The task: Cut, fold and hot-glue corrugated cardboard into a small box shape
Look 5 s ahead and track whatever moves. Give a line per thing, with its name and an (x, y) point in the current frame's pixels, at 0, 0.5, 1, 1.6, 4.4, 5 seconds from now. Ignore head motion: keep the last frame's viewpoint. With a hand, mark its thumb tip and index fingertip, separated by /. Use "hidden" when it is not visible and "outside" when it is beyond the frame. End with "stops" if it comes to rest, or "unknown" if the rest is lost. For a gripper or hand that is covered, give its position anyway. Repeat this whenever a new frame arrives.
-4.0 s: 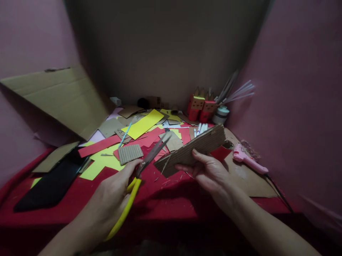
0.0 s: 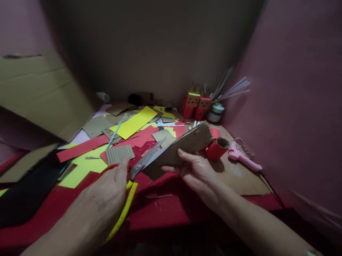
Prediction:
scissors with yellow and red handles: hidden (139, 174) (138, 173) (134, 141) hidden (161, 158)
creased corrugated cardboard strip: (179, 151) (178, 149) (178, 149) (171, 151) (172, 153) (184, 147)
right hand: (177, 151)/(180, 144) (175, 148)/(176, 138) (175, 148)/(178, 142) (171, 151)/(174, 145) (182, 143)/(187, 140) (180, 147)/(180, 138)

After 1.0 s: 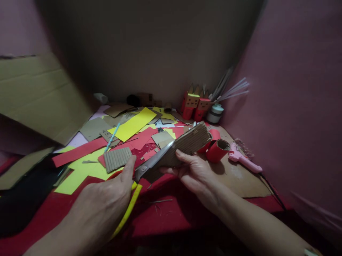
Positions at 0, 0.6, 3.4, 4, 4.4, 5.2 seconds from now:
scissors with yellow and red handles: (137, 177) (133, 145) hidden (161, 161) (142, 133) (139, 136)
creased corrugated cardboard strip: (178, 151) (171, 154) (172, 156) (184, 149) (167, 160) (163, 149)
left hand: (116, 188)/(128, 159) (155, 160)/(149, 146) unknown
right hand: (175, 151)/(178, 144) (171, 154)/(174, 147) (183, 146)/(187, 143) (180, 150)/(181, 141) (181, 143)/(183, 141) (168, 147)/(166, 150)

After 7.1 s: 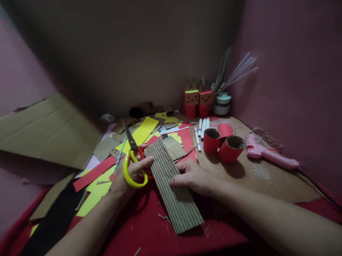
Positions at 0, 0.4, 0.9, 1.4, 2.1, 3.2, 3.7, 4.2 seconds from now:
scissors with yellow and red handles: (134, 150) (134, 151) (125, 153) (123, 156) (131, 157) (147, 156) (150, 156) hidden
creased corrugated cardboard strip: (172, 183) (173, 186) (164, 145) (156, 156) (160, 166) (162, 189) (159, 196) (156, 195)
left hand: (154, 158)/(149, 147) (155, 159)/(147, 145) (148, 156)/(142, 150) (134, 147)/(139, 152) (152, 169)/(155, 157) (163, 175)/(160, 160) (161, 177)/(164, 161) unknown
right hand: (173, 187)/(168, 186) (167, 184)/(162, 178) (176, 163)/(170, 164) (182, 159)/(173, 152) (162, 195)/(160, 157) (166, 157)/(162, 154) (170, 144)/(164, 147) (183, 131)/(163, 147)

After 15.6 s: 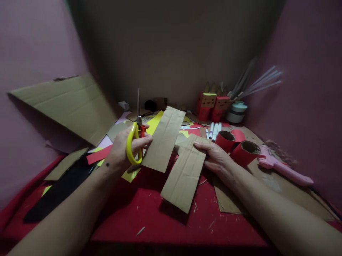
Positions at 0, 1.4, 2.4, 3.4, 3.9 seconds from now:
scissors with yellow and red handles: (139, 127) (164, 144) (170, 145) hidden (164, 141)
creased corrugated cardboard strip: (185, 171) (189, 168) (186, 175) (182, 166) (181, 165)
corrugated cardboard strip: (164, 139) (174, 161) (172, 171) (171, 165) (170, 164)
left hand: (154, 137)/(149, 128) (173, 160)/(168, 155) (180, 158)/(176, 155) unknown
right hand: (192, 144)/(191, 140) (197, 140)/(198, 135) (193, 143)/(197, 137) (183, 152)/(177, 147) (181, 154)/(178, 148)

